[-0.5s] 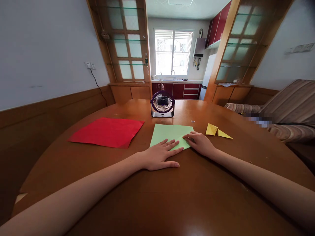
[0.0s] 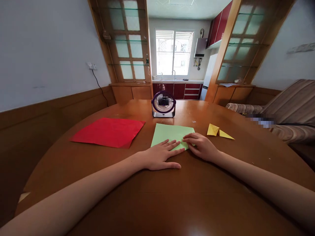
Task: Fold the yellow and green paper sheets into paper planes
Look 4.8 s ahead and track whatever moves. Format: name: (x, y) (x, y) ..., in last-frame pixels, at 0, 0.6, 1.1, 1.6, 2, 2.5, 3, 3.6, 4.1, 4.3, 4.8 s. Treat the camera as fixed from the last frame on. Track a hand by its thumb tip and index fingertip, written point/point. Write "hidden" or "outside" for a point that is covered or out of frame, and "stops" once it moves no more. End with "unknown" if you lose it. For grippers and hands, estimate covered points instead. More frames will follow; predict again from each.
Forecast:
right hand: (188, 143)/(182, 143) (189, 146)/(183, 147) (189, 146)/(183, 147) (189, 146)/(183, 147) (189, 146)/(183, 147) (189, 146)/(183, 147) (189, 143)/(184, 145) (190, 143)/(185, 145) (190, 139)/(185, 132) (190, 138)/(187, 129) (196, 134)/(188, 138)

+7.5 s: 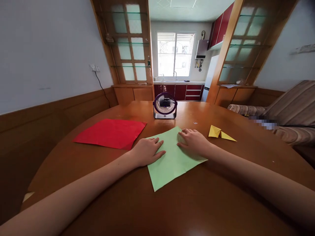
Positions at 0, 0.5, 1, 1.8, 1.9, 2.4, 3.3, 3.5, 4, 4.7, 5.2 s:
green paper sheet: (172, 155) (177, 159) (181, 162) (176, 158) (176, 159) (173, 161) (171, 162) (170, 163) stops
left hand: (165, 152)/(163, 142) (166, 149)/(161, 151) (163, 149)/(166, 144) (165, 151)/(167, 141) (168, 154)/(169, 143) (163, 151)/(166, 142) (162, 145)/(166, 134) (165, 150)/(168, 136) (165, 150)/(167, 139) unknown
right hand: (178, 143)/(178, 136) (181, 137)/(174, 133) (173, 138)/(166, 128) (184, 137)/(182, 136) (183, 137)/(182, 135) (186, 144)/(178, 139) (185, 155)/(174, 150) (186, 156)/(173, 147) (187, 162)/(174, 156) (188, 168)/(174, 161) (188, 166)/(174, 160)

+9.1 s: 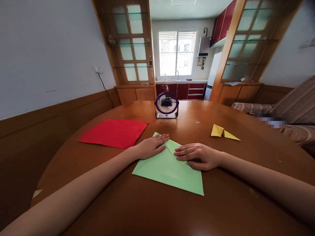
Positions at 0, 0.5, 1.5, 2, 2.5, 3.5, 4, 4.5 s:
green paper sheet: (171, 165) (171, 164) (171, 165) (171, 164) (172, 163) (172, 150) (176, 152) (176, 148)
left hand: (166, 147)/(170, 138) (171, 152)/(173, 140) (174, 155)/(180, 144) (169, 144)/(173, 140) (159, 140)/(161, 133) (153, 134)/(154, 129) (158, 148)/(165, 146) (160, 161)/(165, 146)
right hand: (189, 165)/(175, 161) (189, 166)/(176, 162) (189, 151)/(186, 155) (188, 153)/(187, 158) (187, 158)/(178, 147) (174, 145)/(171, 138) (179, 147)/(174, 140) (189, 144)/(183, 142)

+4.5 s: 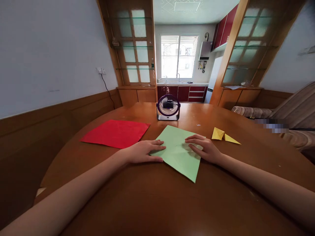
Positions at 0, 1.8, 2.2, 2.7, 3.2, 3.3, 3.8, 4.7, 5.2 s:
green paper sheet: (178, 150) (177, 140) stops
left hand: (162, 162)/(167, 148) (168, 151)/(163, 157) (166, 152)/(158, 155) (165, 153)/(166, 149) (163, 155)/(176, 153) stops
right hand: (191, 147)/(184, 144) (193, 141)/(205, 148) (191, 143)/(204, 147) (189, 143)/(198, 147) (189, 142)/(195, 146) (189, 142)/(195, 145) (189, 143)/(186, 140) (187, 147)/(183, 148) (187, 147)/(183, 148)

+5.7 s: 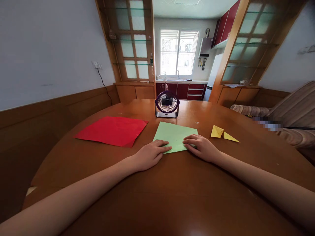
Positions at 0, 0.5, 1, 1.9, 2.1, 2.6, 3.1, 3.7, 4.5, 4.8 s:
left hand: (161, 152)/(173, 149) (166, 152)/(174, 148) (163, 156)/(169, 148) (154, 157)/(163, 152) (156, 155)/(162, 152) (155, 160)/(163, 152) (154, 159)/(159, 158) (154, 159)/(152, 164) (157, 159)/(166, 159) (161, 160)/(169, 156)

